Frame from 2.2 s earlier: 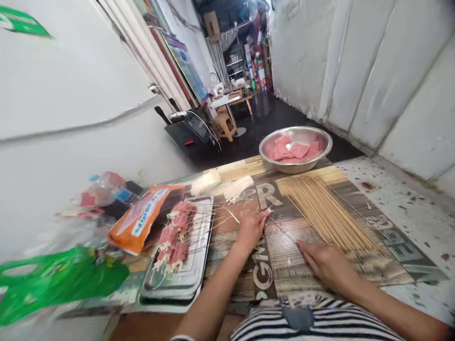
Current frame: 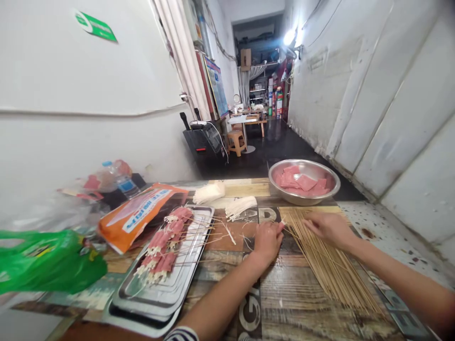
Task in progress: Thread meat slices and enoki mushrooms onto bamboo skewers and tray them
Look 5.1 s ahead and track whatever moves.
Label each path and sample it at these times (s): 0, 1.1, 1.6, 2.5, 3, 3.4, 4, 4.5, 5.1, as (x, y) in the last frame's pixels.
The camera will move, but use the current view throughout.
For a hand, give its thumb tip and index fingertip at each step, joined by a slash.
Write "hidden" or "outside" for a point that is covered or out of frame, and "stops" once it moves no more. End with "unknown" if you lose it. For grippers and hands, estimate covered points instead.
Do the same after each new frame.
pink meat slice: hidden hidden (295, 182) (266, 263) stops
left hand: (282, 236)/(281, 234) (259, 240)/(268, 230) (259, 240)/(268, 232) (235, 257)/(240, 243) (240, 257)/(248, 247) (245, 259)/(254, 250) (248, 261)/(257, 255) (250, 264)/(259, 257) (255, 267)/(263, 265)
right hand: (304, 217)/(307, 220) (294, 179)/(297, 178) (302, 182)/(304, 183) (277, 253)/(272, 253) (255, 200)/(256, 202) (254, 200)/(255, 202) (251, 194)/(254, 196) (253, 189)/(257, 194) (253, 194)/(256, 198)

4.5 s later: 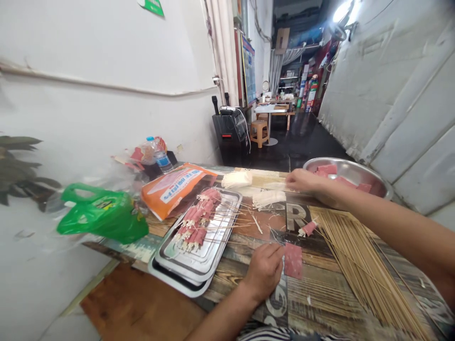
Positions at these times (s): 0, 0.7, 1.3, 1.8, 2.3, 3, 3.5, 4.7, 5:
small bunch of enoki mushrooms: hidden hidden hidden hidden (273, 194) (270, 197) (271, 197) (308, 227) (309, 225)
left hand: (280, 257)/(289, 252) (284, 261)/(292, 260) (285, 263)/(292, 263) (288, 265)/(292, 265) (289, 268)/(291, 270) (284, 216)/(283, 207) (286, 214)/(286, 209) (323, 222)/(318, 234) (323, 224)/(315, 233)
right hand: (288, 183)/(291, 189) (282, 188)/(285, 193) (284, 197)/(285, 200) (284, 199)/(284, 200) (285, 195)/(287, 195) (285, 204)/(286, 208) (288, 204)/(290, 206) (322, 221)/(330, 224) (320, 212)/(316, 211)

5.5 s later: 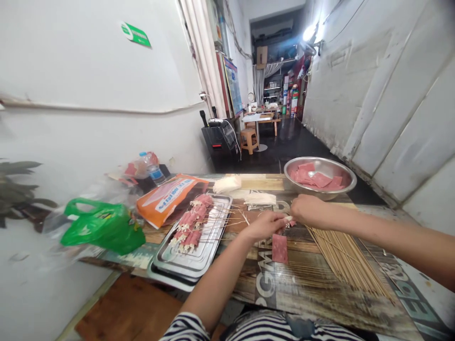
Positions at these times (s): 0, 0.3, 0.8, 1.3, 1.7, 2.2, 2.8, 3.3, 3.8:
small bunch of enoki mushrooms: (287, 219) (286, 219) (284, 223) (282, 229) (280, 249) (280, 253) (280, 251) hidden hidden
left hand: (293, 220)/(285, 232) (289, 221)/(288, 230) (285, 214)/(291, 218) (288, 234)/(288, 231) (279, 249)/(282, 251) (279, 265)/(281, 257) (280, 255)/(284, 254) (278, 257)/(281, 255) (281, 253)/(282, 256)
right hand: (295, 217)/(298, 218) (289, 221)/(295, 220) (281, 216)/(289, 220) (284, 232)/(285, 235) (284, 251)/(278, 253) (283, 263)/(278, 258) (282, 253)/(279, 256) (280, 251)/(287, 257) (284, 257)/(275, 251)

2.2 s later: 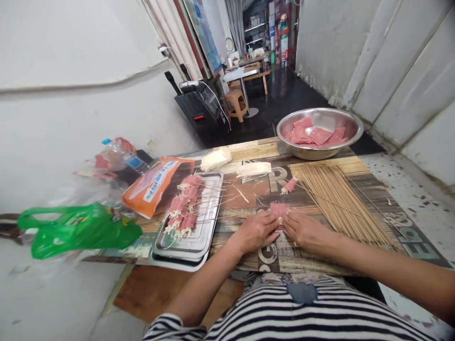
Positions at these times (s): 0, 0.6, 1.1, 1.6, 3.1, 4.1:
left hand: (280, 234)/(282, 225) (280, 225)/(284, 223) (278, 227)/(282, 223) (281, 222)/(283, 224) (278, 221)/(280, 211) (279, 219)/(281, 215)
right hand: (285, 231)/(279, 226) (282, 222)/(280, 225) (281, 220)/(288, 224) (285, 227)/(275, 221) (278, 218)/(279, 221) (277, 216)/(281, 219)

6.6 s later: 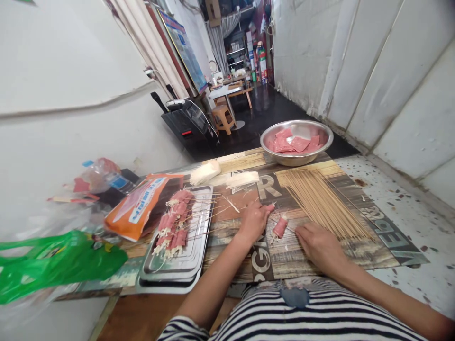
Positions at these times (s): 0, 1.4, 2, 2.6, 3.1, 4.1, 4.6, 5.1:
bamboo skewer: (290, 230) (289, 228) (281, 220) (279, 210) (297, 199) hidden hidden hidden
meat and enoki roll: (280, 227) (279, 224) (273, 216) (272, 209) (287, 195) (284, 197) stops
pink meat slice: (269, 208) (269, 208) (269, 209) (268, 204) (282, 192) (278, 195) stops
left hand: (271, 209)/(269, 212) (271, 208)/(270, 211) (275, 208)/(272, 213) (270, 208)/(272, 211) (288, 200)/(281, 200) (266, 204)/(271, 203) (259, 201)/(263, 192) (255, 203)/(260, 198)
right hand: (299, 232)/(299, 240) (297, 233)/(296, 240) (289, 222)/(286, 230) (287, 213)/(285, 218) (295, 174)/(299, 178) unknown

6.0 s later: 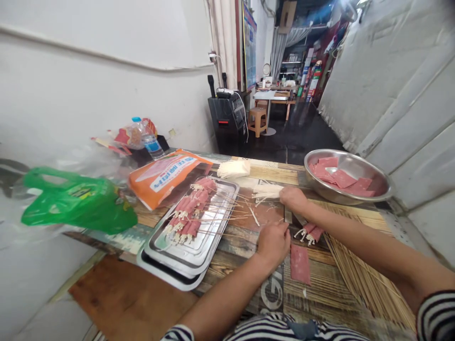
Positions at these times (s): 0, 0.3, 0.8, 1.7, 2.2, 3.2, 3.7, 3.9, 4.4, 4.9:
small bunch of enoki mushrooms: hidden (272, 189) (273, 190) (286, 176) (287, 169) (275, 190) (288, 167) (289, 172) (301, 208) (298, 218)
left hand: (287, 231)/(291, 230) (287, 231)/(290, 231) (288, 233)/(291, 232) (281, 190)/(281, 193) (284, 218)/(288, 218) (288, 195)/(284, 200) (284, 191)/(284, 193) (297, 201)/(297, 201) (313, 207)/(312, 217) (317, 217)/(314, 226)
right hand: (283, 197)/(285, 198) (286, 192)/(289, 195) (288, 200)/(289, 201) (295, 186)/(299, 192) (298, 181)/(297, 184) (287, 204)/(294, 206) (301, 176)/(300, 179) (311, 173)/(307, 176) (316, 196)/(316, 205) (313, 213)/(315, 215)

